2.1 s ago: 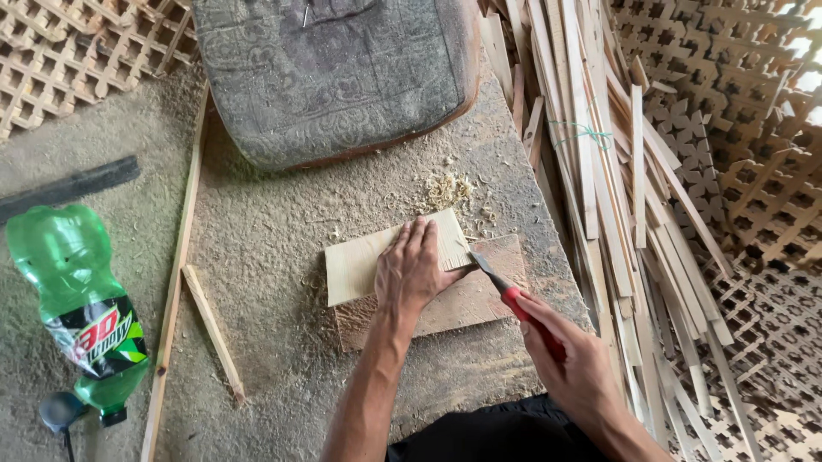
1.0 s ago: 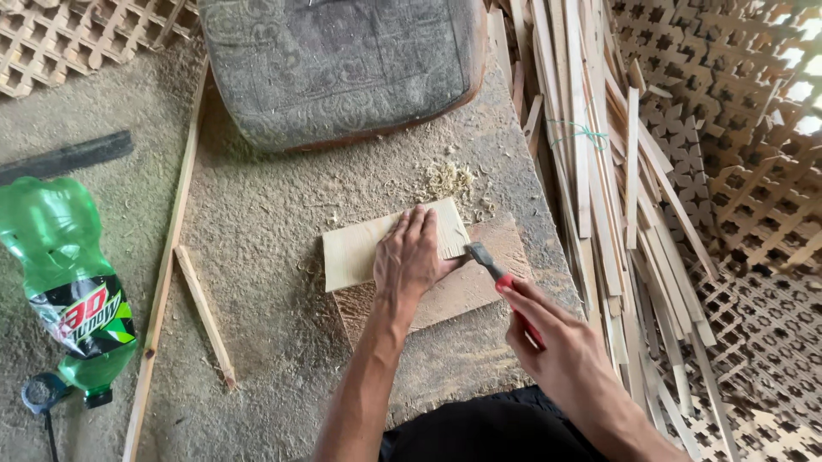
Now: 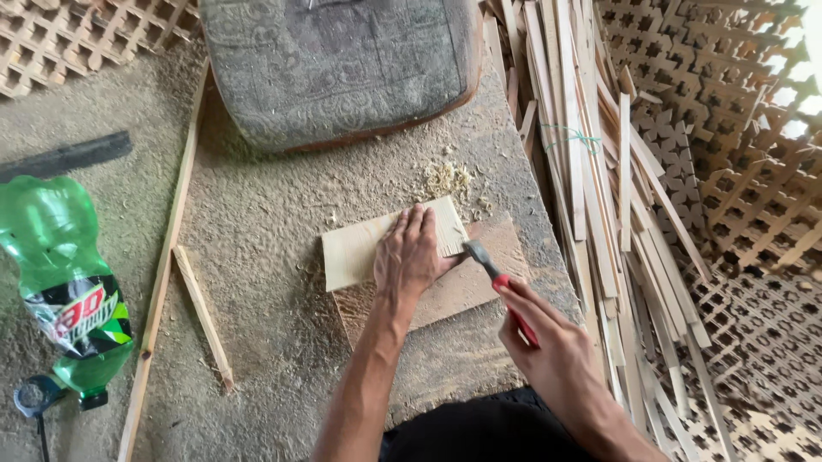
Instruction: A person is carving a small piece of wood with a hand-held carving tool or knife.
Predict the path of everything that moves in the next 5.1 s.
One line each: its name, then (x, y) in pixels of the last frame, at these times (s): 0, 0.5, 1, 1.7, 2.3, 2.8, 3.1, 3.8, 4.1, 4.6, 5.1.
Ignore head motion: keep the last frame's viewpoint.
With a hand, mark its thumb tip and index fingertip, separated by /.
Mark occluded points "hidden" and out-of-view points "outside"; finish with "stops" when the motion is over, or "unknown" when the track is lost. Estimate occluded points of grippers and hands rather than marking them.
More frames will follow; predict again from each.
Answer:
red-handled chisel: (502, 287) (501, 280) (498, 272) (499, 268) (507, 272) (502, 259) (492, 239) (487, 231) (482, 233) (529, 263) (514, 292)
right hand: (504, 329)/(499, 295) (502, 321)/(496, 287) (498, 309)/(494, 275) (498, 306)/(497, 274) (514, 303)/(509, 273) (510, 289)/(506, 262) (501, 263)/(494, 240) (487, 268)/(485, 236) (481, 269)/(476, 238) (552, 289)/(538, 263) (530, 326)/(519, 302)

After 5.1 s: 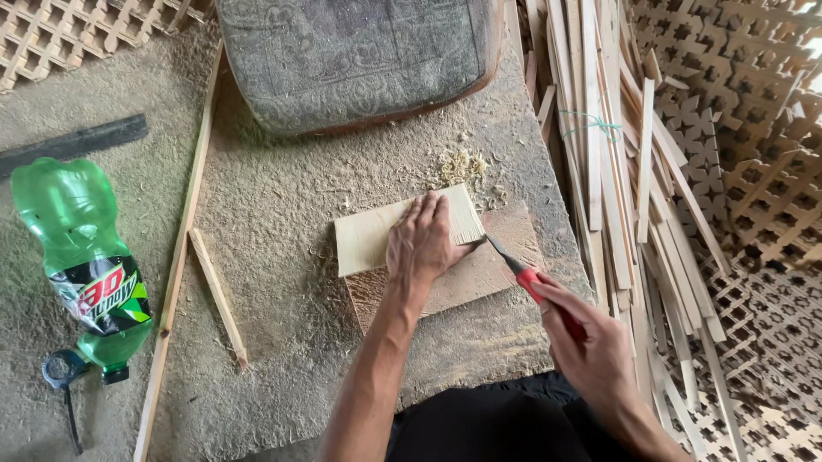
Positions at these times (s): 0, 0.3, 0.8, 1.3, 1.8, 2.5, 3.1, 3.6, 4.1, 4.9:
red-handled chisel: (530, 282) (526, 284) (522, 279) (516, 275) (519, 280) (510, 262) (499, 235) (504, 242) (505, 257) (505, 254)
right hand: (545, 317)/(535, 292) (535, 316)/(527, 290) (527, 312)/(517, 283) (518, 315)/(512, 283) (524, 325)/(516, 292) (511, 301)/(508, 272) (503, 266)/(491, 253) (507, 280)/(501, 254) (508, 297)/(503, 268) (509, 292)/(504, 268)

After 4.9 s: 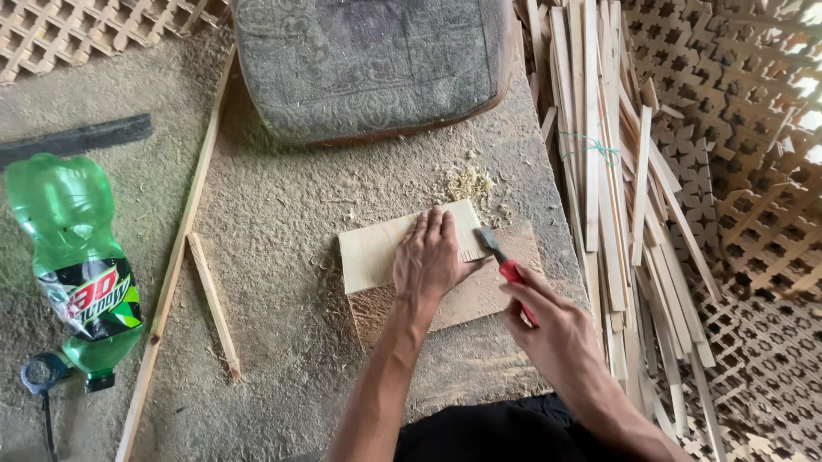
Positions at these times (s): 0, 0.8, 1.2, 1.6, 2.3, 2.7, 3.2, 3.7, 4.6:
red-handled chisel: (509, 272) (509, 271) (516, 257) (546, 282) (539, 280) (511, 249) (534, 270) (519, 252) (521, 270)
left hand: (494, 264)/(445, 209) (487, 261)/(446, 214) (487, 261)/(444, 212) (495, 249)/(442, 226) (492, 254)/(446, 212) (489, 255)/(446, 213) (480, 252)/(442, 212) (479, 256)/(444, 205) (480, 257)/(445, 205)
right hand: (511, 310)/(507, 286) (516, 307)/(503, 296) (525, 293)/(510, 273) (572, 304)/(556, 285) (557, 309)/(540, 298) (518, 275)/(506, 263) (545, 294)/(539, 281) (530, 279)/(523, 260) (526, 303)/(520, 283)

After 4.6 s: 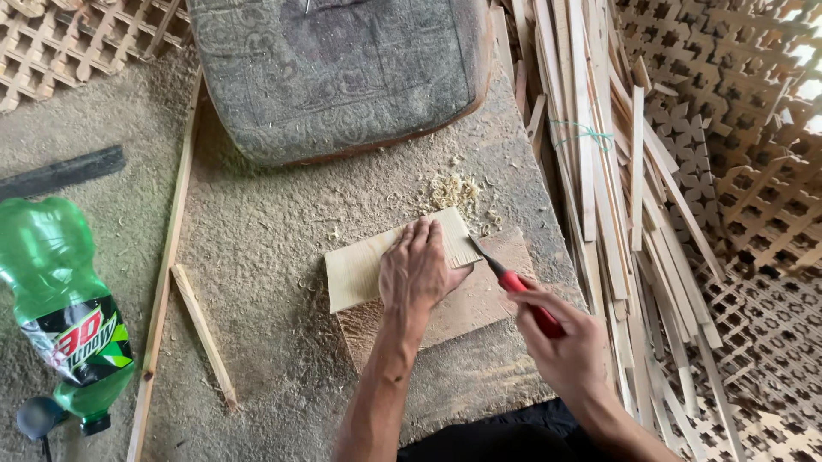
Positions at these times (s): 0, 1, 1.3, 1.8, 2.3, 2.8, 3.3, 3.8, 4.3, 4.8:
red-handled chisel: (512, 284) (511, 280) (488, 243) (519, 290) (502, 275) (478, 246) (551, 304) (542, 336) (541, 332) (520, 346)
small pale wooden board: (399, 259) (401, 262) (401, 261) (401, 262) (401, 262) (400, 260) (400, 259) (386, 231) (378, 214) (383, 197)
left hand: (472, 268)/(432, 218) (473, 269)/(433, 223) (484, 260)/(432, 220) (475, 273)/(432, 220) (477, 273)/(432, 221) (462, 264)/(435, 225) (474, 266)/(428, 245) (464, 215)/(420, 222) (434, 204)/(412, 171) (397, 182)/(391, 193)
right hand: (520, 318)/(512, 297) (523, 312)/(510, 300) (494, 276)/(488, 254) (528, 336)/(516, 311) (504, 315)/(499, 294) (475, 269)/(466, 266) (570, 337)/(559, 309) (550, 380)/(549, 326) (543, 388)/(543, 344) (513, 399)/(503, 359)

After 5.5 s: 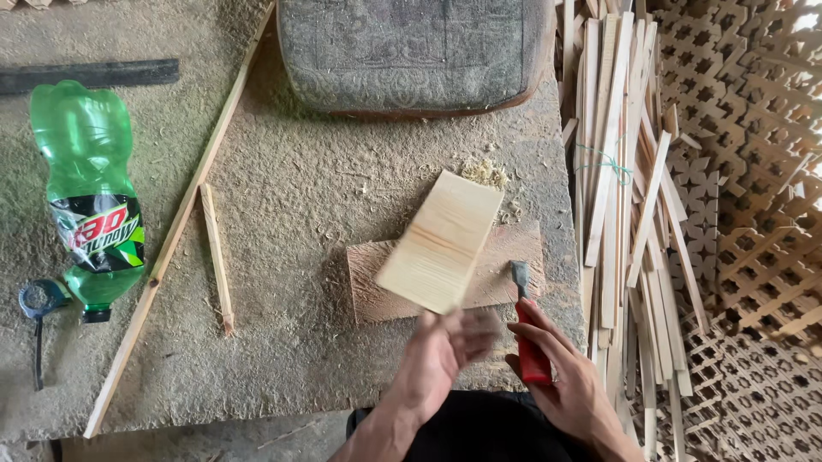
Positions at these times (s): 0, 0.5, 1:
red-handled chisel: (528, 318) (540, 319) (555, 318)
small pale wooden board: (441, 241) (464, 241) (460, 251)
left hand: (455, 310)/(477, 303) (417, 271)/(473, 251) (459, 276)/(498, 246)
right hand: (518, 368)/(510, 323) (528, 359)/(528, 324) (566, 348)/(566, 315)

